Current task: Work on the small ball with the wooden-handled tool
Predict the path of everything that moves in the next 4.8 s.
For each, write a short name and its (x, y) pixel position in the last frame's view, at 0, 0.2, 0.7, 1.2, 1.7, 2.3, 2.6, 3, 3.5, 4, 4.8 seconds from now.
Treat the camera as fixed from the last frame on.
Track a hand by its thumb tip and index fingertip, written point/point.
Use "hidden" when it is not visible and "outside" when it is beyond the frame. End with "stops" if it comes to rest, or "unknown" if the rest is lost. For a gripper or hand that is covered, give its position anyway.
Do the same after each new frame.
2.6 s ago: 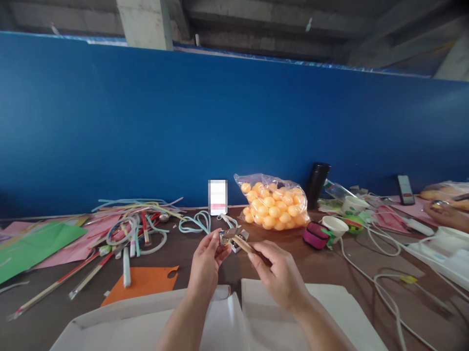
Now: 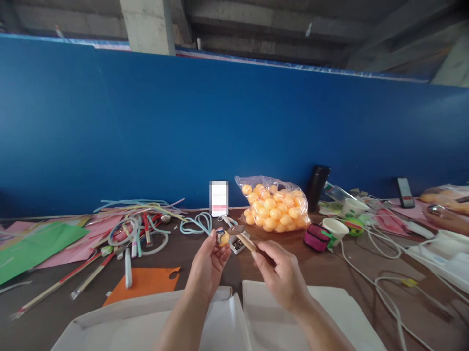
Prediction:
wooden-handled hammer: (251, 246) (251, 245) (250, 246) (249, 246) (254, 255) (283, 280) (290, 285) stops
right hand: (257, 253)/(251, 247) (257, 253)/(251, 247) (257, 254)/(251, 250) (257, 253)/(252, 250) (262, 260)/(255, 257) (275, 283)/(267, 277) (259, 255)/(255, 256) (242, 243)/(241, 246) (238, 242)/(234, 244) (238, 243)/(236, 243) (242, 234)/(242, 238)

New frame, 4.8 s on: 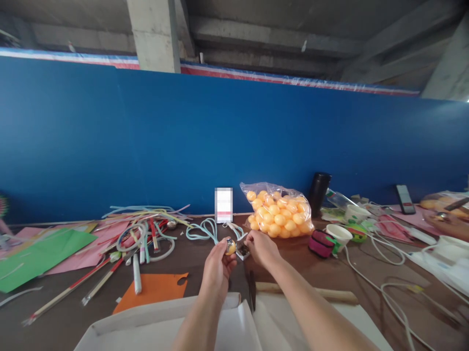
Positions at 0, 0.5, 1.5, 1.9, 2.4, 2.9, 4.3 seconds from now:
small orange ball studded with tacks: (231, 247) (231, 245) (232, 248) (238, 247) (242, 249) stops
left hand: (226, 240)/(228, 238) (225, 239)/(229, 239) (226, 241)/(231, 240) (232, 244)/(235, 243) (237, 246)/(240, 239) stops

